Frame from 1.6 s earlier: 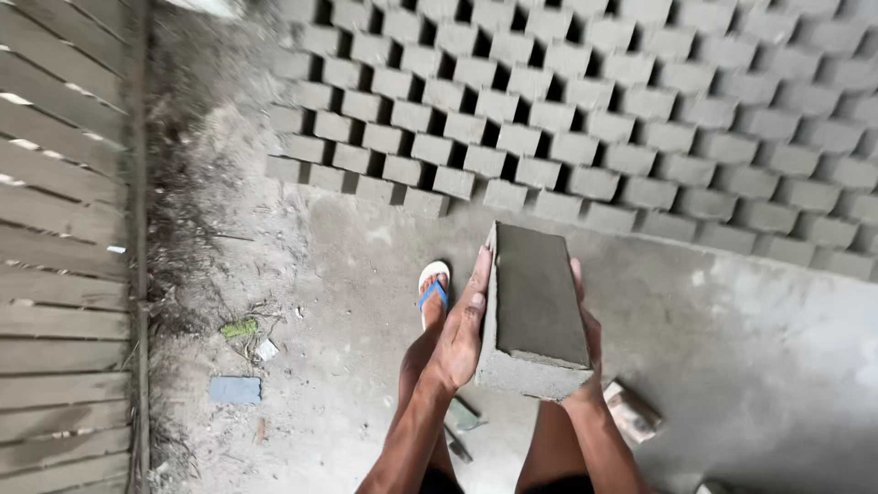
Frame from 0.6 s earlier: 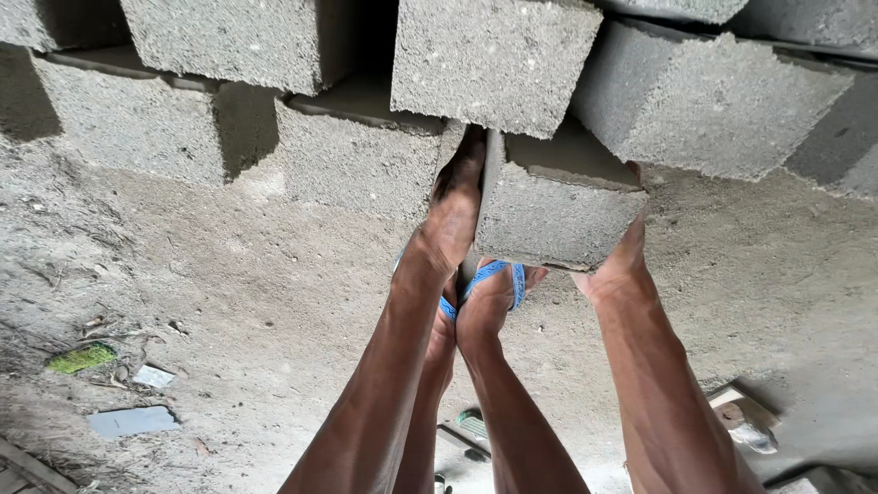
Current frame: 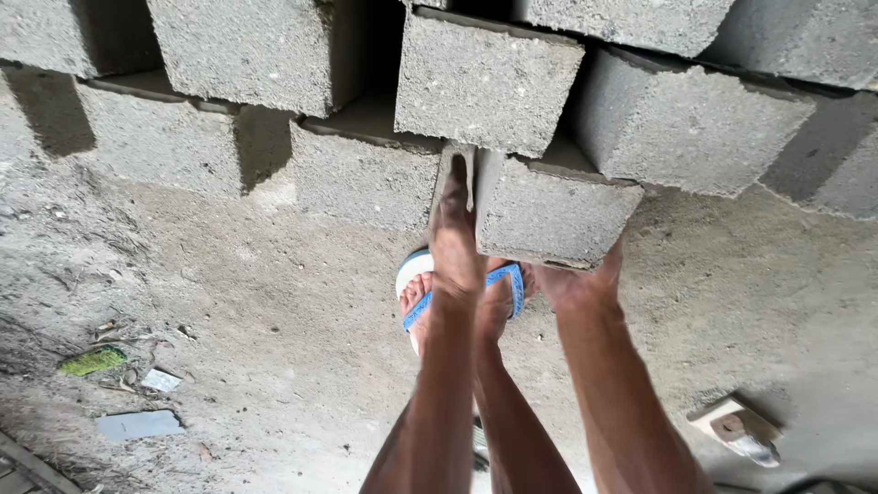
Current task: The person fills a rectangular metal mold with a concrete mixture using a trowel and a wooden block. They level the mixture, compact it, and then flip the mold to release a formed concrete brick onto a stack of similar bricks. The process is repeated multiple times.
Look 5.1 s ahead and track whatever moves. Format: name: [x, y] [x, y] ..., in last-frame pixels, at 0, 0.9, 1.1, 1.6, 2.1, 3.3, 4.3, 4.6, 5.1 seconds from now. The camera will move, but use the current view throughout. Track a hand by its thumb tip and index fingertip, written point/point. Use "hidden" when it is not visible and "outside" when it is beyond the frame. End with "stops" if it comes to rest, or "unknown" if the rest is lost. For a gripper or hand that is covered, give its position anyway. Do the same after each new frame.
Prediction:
gray concrete brick: [553, 209] outside outside hidden hidden hidden hidden hidden hidden

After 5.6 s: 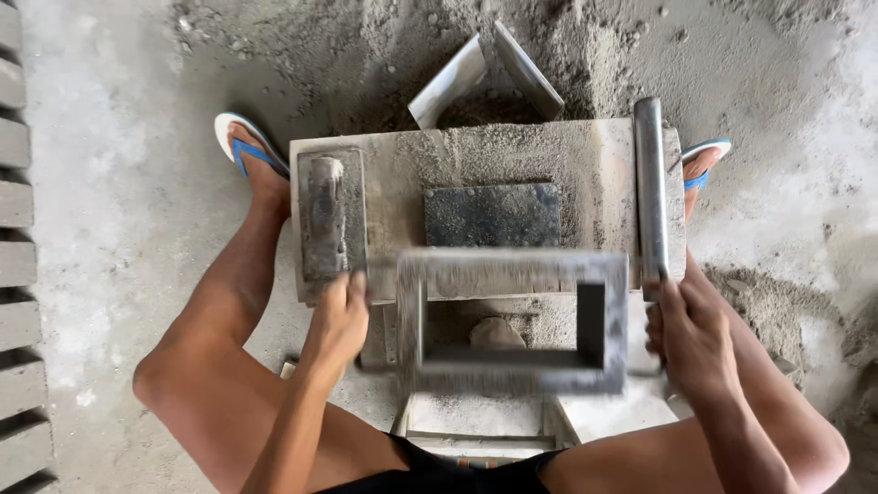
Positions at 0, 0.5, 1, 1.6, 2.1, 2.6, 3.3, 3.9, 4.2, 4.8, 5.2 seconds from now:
rectangular metal mold with handles: [510, 321] [500, 228] stops
metal scraper with rolled edge: [449, 82] [449, 82] [449, 75] outside [543, 43] [397, 124] [427, 57] [435, 56] [471, 55] [515, 186] [405, 95]
metal scraper with rolled edge: [527, 71] [527, 71] [527, 71] [689, 132] [586, 21] [545, 83] [550, 33] [634, 18] [611, 24] [539, 248] [528, 111]
left hand: [361, 283]/[353, 294] [360, 184]/[372, 209] [428, 59]/[415, 59] outside [527, 14]/[522, 28] [395, 98]/[390, 103] [430, 55]/[428, 66] [439, 90]/[426, 74] [451, 86]/[442, 76] [473, 173]/[488, 176] [403, 77]/[392, 71]
right hand: [665, 292]/[641, 300] [630, 176]/[613, 181] [560, 53]/[561, 43] [701, 110]/[704, 114] [586, 33]/[591, 39] [543, 72]/[550, 98] [541, 26]/[546, 57] [625, 44]/[611, 98] [640, 47]/[616, 101] [581, 237]/[584, 244] [532, 98]/[544, 102]

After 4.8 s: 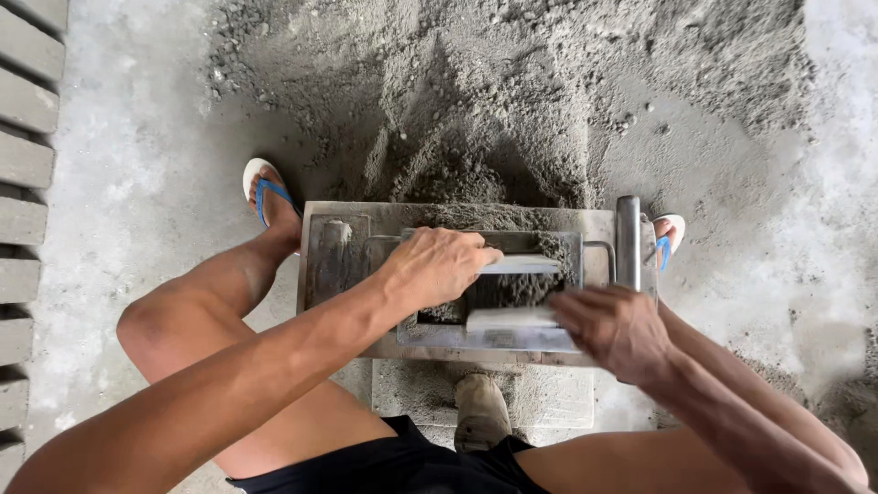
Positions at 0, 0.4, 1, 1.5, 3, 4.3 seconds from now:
metal scraper with rolled edge: [505, 263] [411, 155] [398, 204] [447, 238] [443, 250] [475, 147]
metal scraper with rolled edge: [521, 327] [519, 187] [512, 192] [513, 284] [574, 265] [524, 141]
left hand: [466, 264]/[480, 265] [413, 172]/[404, 162] [404, 234]/[392, 225] [438, 294]/[429, 269] [457, 309]/[432, 276] [458, 166]/[457, 161]
right hand: [556, 327]/[560, 332] [525, 188]/[535, 190] [519, 193]/[509, 193] [564, 299]/[522, 283] [587, 340]/[579, 305] [535, 179]/[541, 166]

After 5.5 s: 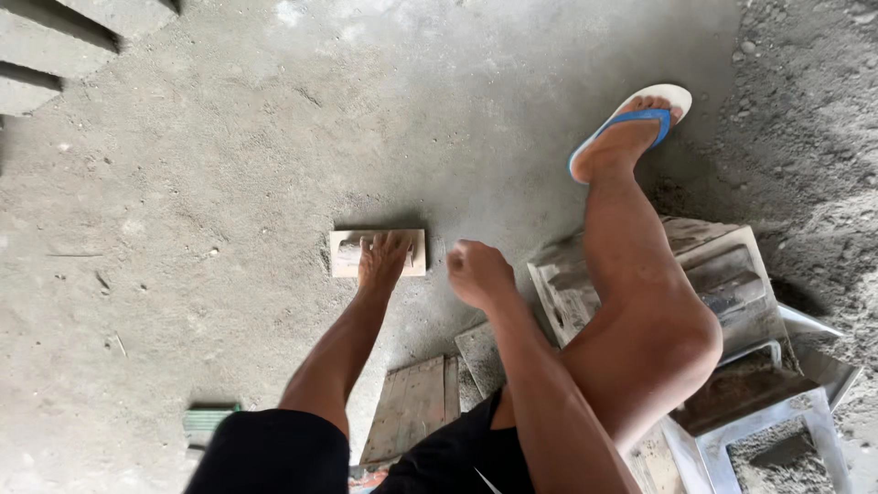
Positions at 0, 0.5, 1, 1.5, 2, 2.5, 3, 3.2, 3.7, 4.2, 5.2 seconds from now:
wooden press block with handle: [377, 252] [829, 328] outside outside outside outside outside outside outside outside [433, 261]
left hand: [400, 279]/[406, 256] [868, 380]/[872, 294] outside outside outside outside/[834, 472] outside/[839, 487] outside/[840, 485] outside/[860, 491] outside [450, 289]/[461, 241]
right hand: [456, 264]/[457, 281] outside outside outside outside outside outside outside outside outside [473, 278]/[484, 244]

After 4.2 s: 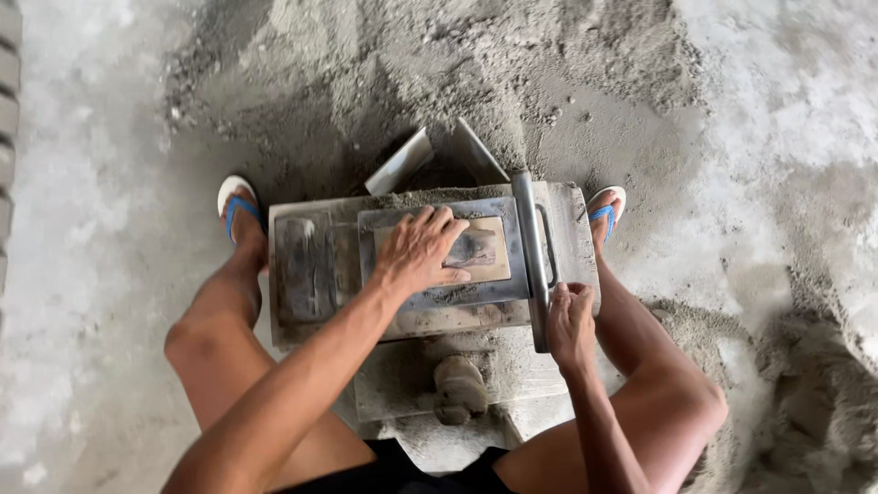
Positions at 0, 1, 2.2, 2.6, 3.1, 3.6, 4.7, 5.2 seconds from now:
wooden press block with handle: [446, 251] [178, 463] hidden hidden hidden hidden hidden hidden
flat steel trowel blade: hidden hidden hidden hidden [716, 410] [647, 389] [554, 276] [573, 180]
left hand: [470, 288]/[460, 238] [221, 449]/[190, 425] [394, 278]/[387, 239] [610, 219]/[606, 184] [847, 367]/[787, 363] [821, 348]/[766, 347] [422, 241]/[417, 214] [353, 240]/[354, 211]
right hand: [567, 290]/[567, 297] [196, 438]/[182, 416] [407, 268]/[414, 228] [751, 285]/[777, 267] [706, 425]/[703, 430] [636, 360]/[629, 362] [538, 301]/[551, 296] [570, 219]/[577, 210]

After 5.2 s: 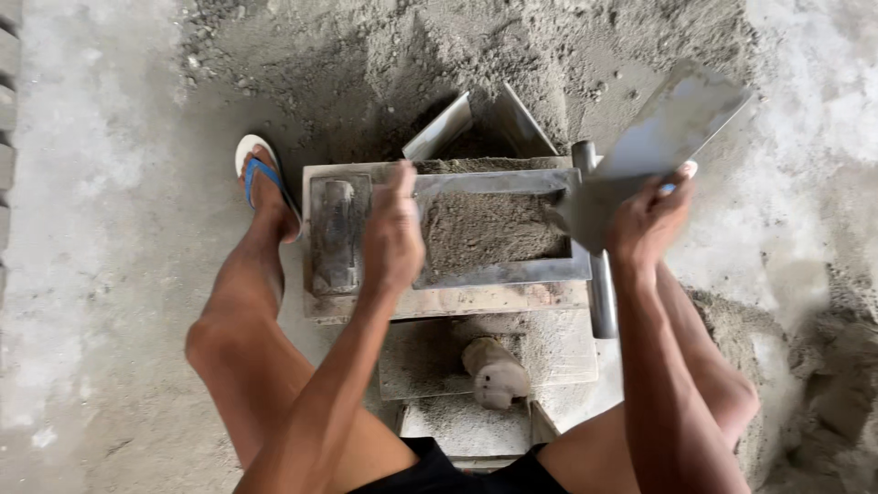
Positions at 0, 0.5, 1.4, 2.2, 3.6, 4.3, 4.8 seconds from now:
flat steel trowel blade: [656, 154] [510, 236] [538, 171] [486, 240] outside [712, 465] [802, 424]
left hand: [410, 211]/[409, 180] [434, 214]/[435, 182] [453, 213]/[453, 180] [451, 222]/[437, 187] [870, 455]/[850, 447] [847, 423]/[823, 416] [818, 369]/[798, 360]
right hand: [648, 197]/[656, 187] [521, 241]/[568, 202] [567, 172]/[574, 169] [501, 275]/[501, 260] outside [729, 474]/[731, 472] [782, 451]/[780, 440]

